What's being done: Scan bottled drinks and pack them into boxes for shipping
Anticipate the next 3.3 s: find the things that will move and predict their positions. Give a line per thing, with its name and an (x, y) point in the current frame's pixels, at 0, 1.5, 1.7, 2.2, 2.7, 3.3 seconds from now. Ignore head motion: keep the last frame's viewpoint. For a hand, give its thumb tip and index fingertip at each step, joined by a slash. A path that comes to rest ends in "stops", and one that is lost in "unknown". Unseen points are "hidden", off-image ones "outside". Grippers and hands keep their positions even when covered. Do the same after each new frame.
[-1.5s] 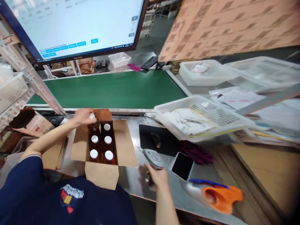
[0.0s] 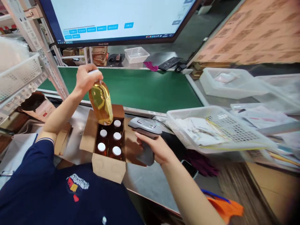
left hand: (99, 74)/(97, 76) (121, 112)/(119, 108) (116, 86)/(115, 84) (108, 76)/(104, 76) (106, 90)/(106, 89) (119, 121)/(117, 118)
right hand: (131, 132)/(136, 135) (154, 156)/(155, 156) (149, 147)/(148, 142) (137, 160)/(135, 143) (158, 184)/(156, 166) (150, 169)/(153, 158)

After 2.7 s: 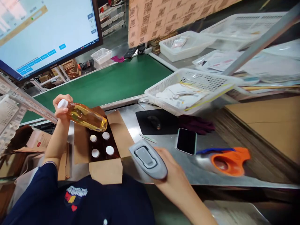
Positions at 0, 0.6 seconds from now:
left hand: (65, 105)/(68, 103) (102, 122)/(100, 120)
right hand: (150, 169)/(141, 152) (138, 157)/(137, 145)

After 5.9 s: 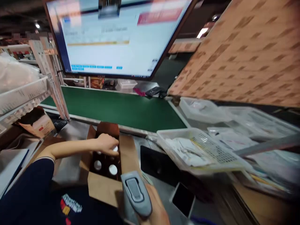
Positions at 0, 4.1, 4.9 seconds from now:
left hand: (118, 155)/(114, 148) (102, 148)/(101, 143) (99, 148)/(99, 145)
right hand: (137, 200)/(133, 183) (142, 213)/(138, 193) (145, 206)/(140, 192)

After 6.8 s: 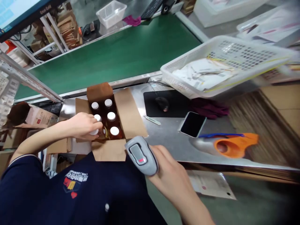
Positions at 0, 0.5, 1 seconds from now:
left hand: (97, 133)/(94, 129) (118, 135)/(116, 130) (90, 117)/(88, 115)

